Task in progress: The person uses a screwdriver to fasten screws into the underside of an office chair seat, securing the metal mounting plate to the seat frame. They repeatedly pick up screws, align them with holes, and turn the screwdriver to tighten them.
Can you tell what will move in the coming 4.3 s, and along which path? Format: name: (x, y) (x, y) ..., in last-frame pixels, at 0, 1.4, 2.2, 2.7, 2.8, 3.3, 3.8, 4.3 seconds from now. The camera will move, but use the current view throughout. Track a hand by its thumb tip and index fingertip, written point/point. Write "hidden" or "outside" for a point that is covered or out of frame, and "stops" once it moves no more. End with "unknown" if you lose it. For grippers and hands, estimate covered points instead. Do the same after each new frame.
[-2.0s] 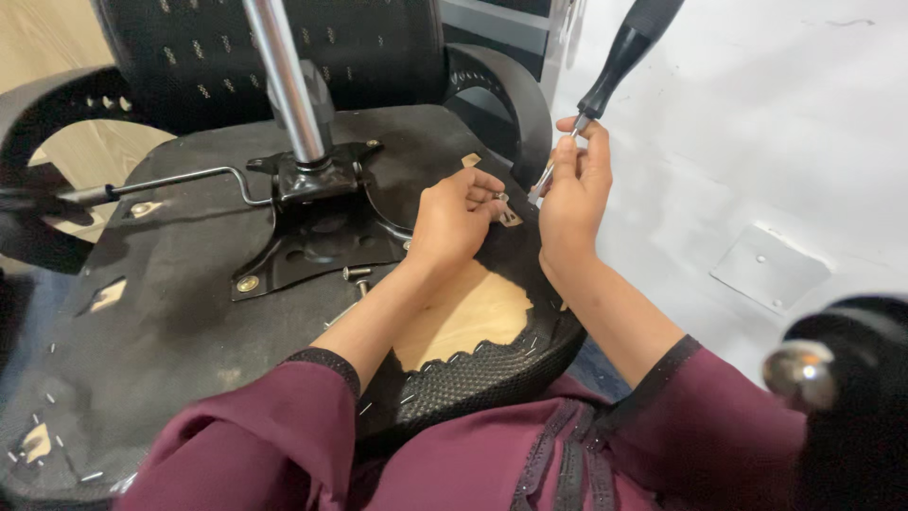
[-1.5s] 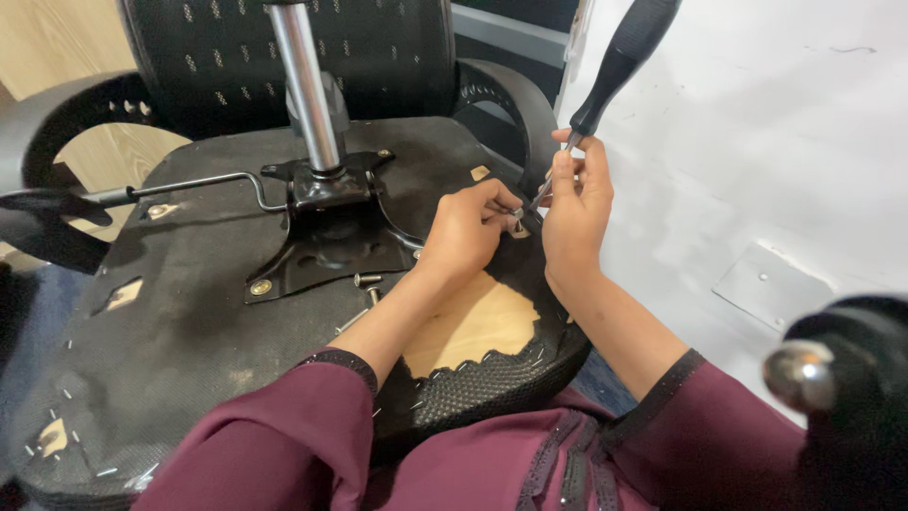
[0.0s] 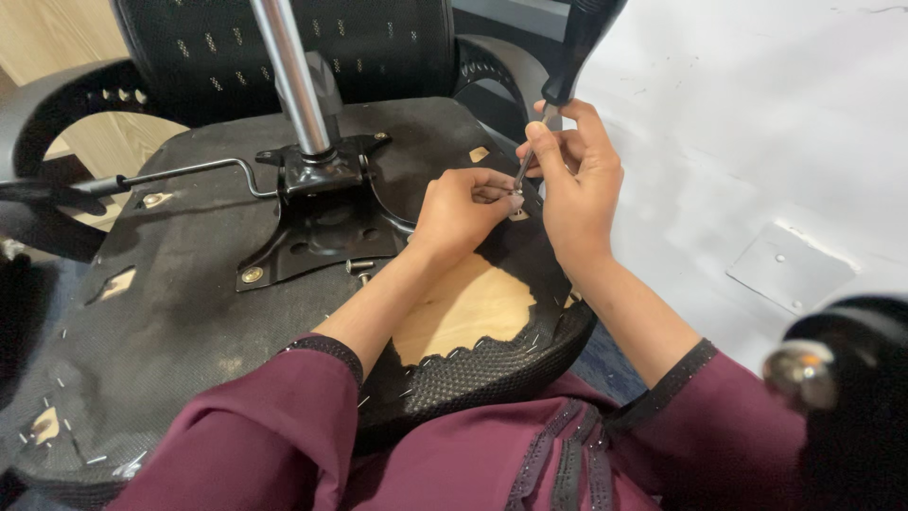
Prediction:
black-handled screwdriver: (565, 77) (572, 66) (535, 65) (521, 68) (521, 65) (535, 63) (584, 72) (569, 67)
right hand: (535, 126)/(539, 107) (538, 131)/(528, 120) (521, 135)/(518, 135) (510, 139)/(516, 144) (510, 137)/(519, 147) (504, 139)/(520, 140) (518, 136)/(515, 132) (528, 127)/(523, 120)

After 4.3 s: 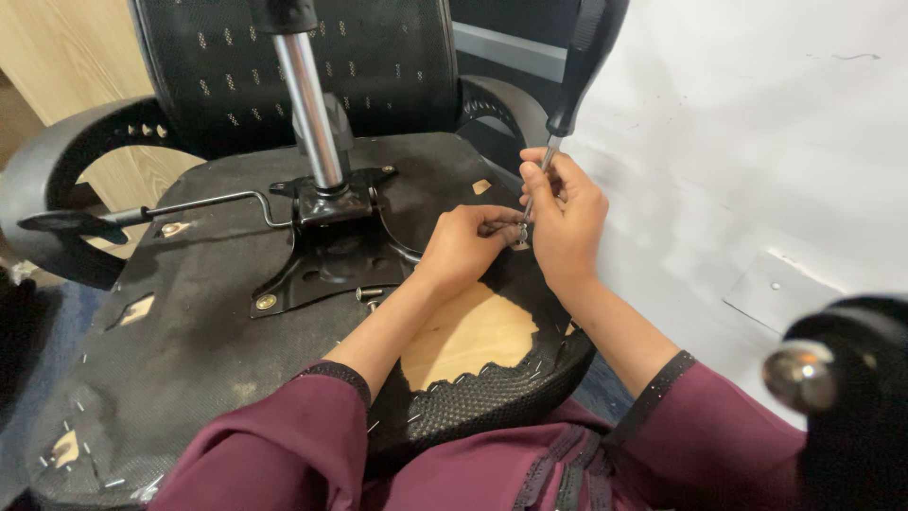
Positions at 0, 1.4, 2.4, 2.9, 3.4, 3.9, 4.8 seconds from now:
black-handled screwdriver: (565, 111) (540, 110) (529, 104) (523, 101) (524, 96) (539, 94) (519, 97)
right hand: (527, 164)/(523, 158) (510, 173)/(533, 191) (513, 171)/(515, 177) (514, 121)/(521, 88) (516, 100)/(521, 73) (529, 95)/(514, 89) (527, 102)/(512, 86)

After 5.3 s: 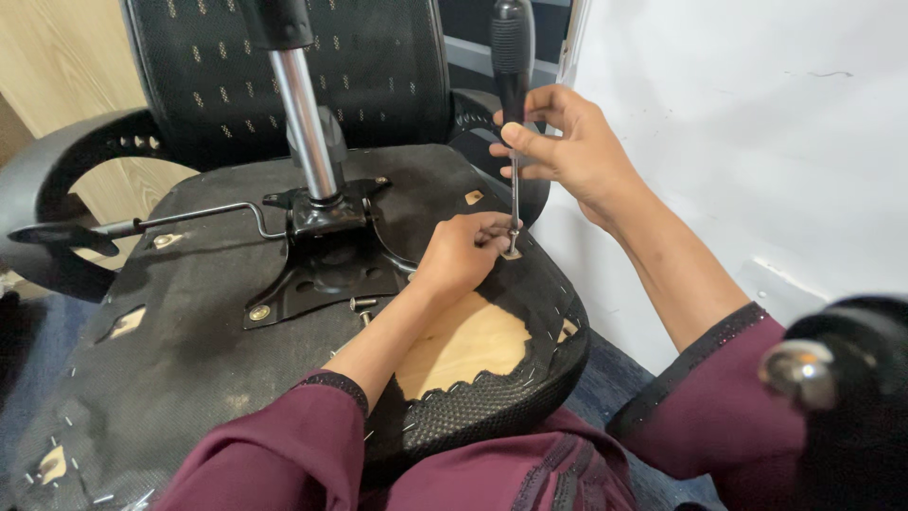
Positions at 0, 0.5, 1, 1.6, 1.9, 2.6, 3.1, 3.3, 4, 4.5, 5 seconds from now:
black-handled screwdriver: (512, 111) (520, 106) (524, 111) (515, 115) (513, 114) (522, 108) (511, 114) (507, 112) (534, 137) (544, 110) (539, 113)
right hand: (507, 128)/(515, 110) (507, 127)/(507, 100) (506, 125)/(522, 96) (501, 132)/(486, 120) (484, 144)/(504, 129) (495, 133)/(520, 113) (480, 138)/(500, 125) (487, 124)/(492, 121) (492, 132)/(513, 132) (516, 77)/(530, 87) (508, 72)/(521, 100)

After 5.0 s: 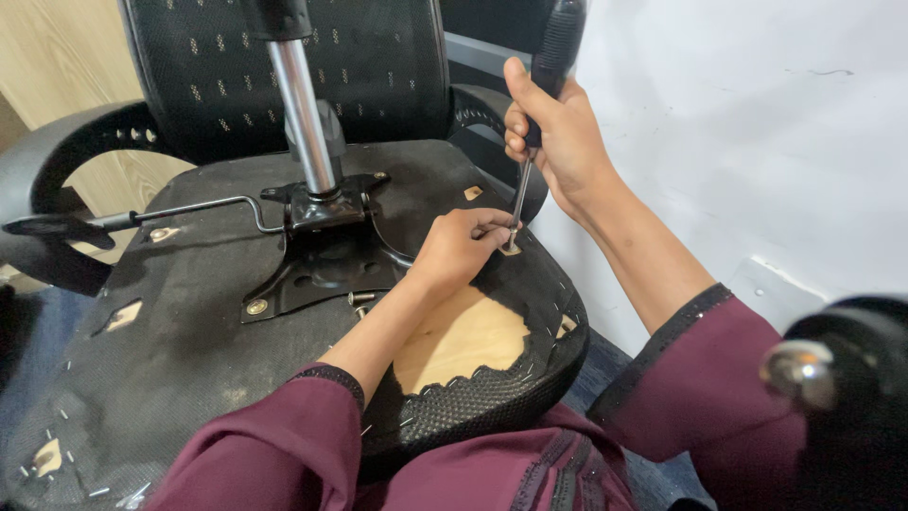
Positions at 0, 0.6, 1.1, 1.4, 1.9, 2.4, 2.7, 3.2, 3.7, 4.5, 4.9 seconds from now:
black-handled screwdriver: (542, 108) (503, 108) (497, 110) (521, 114) (518, 111) (527, 111) (520, 113) (525, 109) (515, 112) (527, 108) (513, 111)
right hand: (511, 65)/(524, 94) (505, 88)/(474, 90) (486, 121)/(492, 99) (506, 111)/(508, 108) (517, 95)/(496, 102) (540, 89)/(511, 100) (532, 96)/(502, 106) (508, 108)/(505, 116) (490, 122)/(516, 124) (497, 110)/(502, 114) (523, 107)/(497, 107)

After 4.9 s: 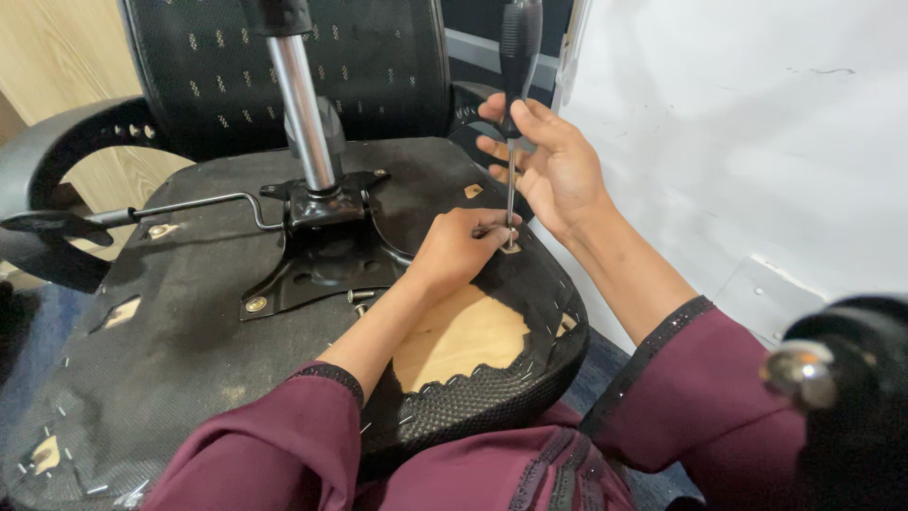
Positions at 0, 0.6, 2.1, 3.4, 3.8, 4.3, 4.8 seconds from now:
black-handled screwdriver: (514, 108) (519, 111) (532, 108) (523, 114) (520, 110) (524, 112) (509, 113)
right hand: (524, 104)/(497, 104) (525, 100)/(495, 98) (522, 113)/(535, 106) (501, 116)/(523, 104) (535, 109)/(502, 107) (525, 102)/(505, 109) (496, 116)/(490, 107)

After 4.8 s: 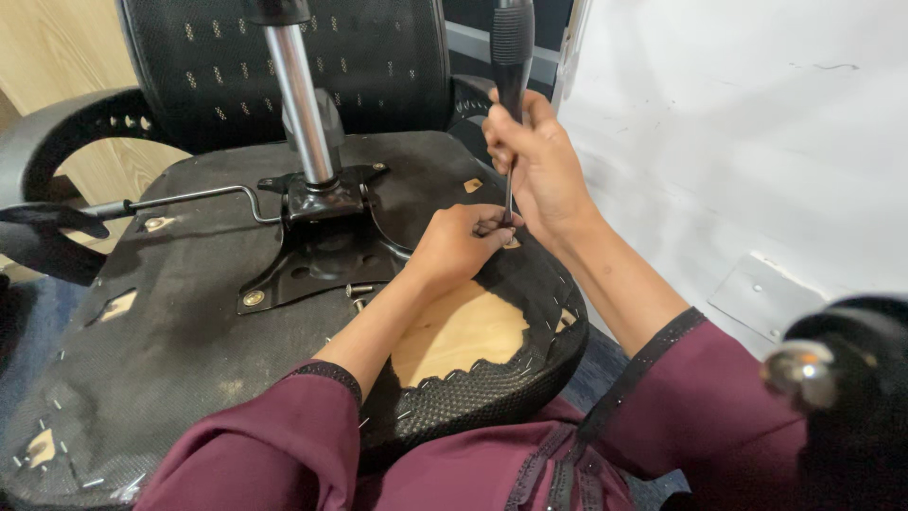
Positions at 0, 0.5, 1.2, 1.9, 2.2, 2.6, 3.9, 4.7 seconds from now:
black-handled screwdriver: (511, 105) (505, 107) (520, 100) (549, 107) (544, 107) (527, 102) (556, 113) (522, 108)
right hand: (497, 107)/(491, 99) (488, 122)/(502, 110) (514, 114)/(515, 104) (557, 98)/(518, 98) (532, 110)/(515, 104) (487, 112)/(511, 106) (569, 98)/(538, 123) (522, 100)/(496, 106)

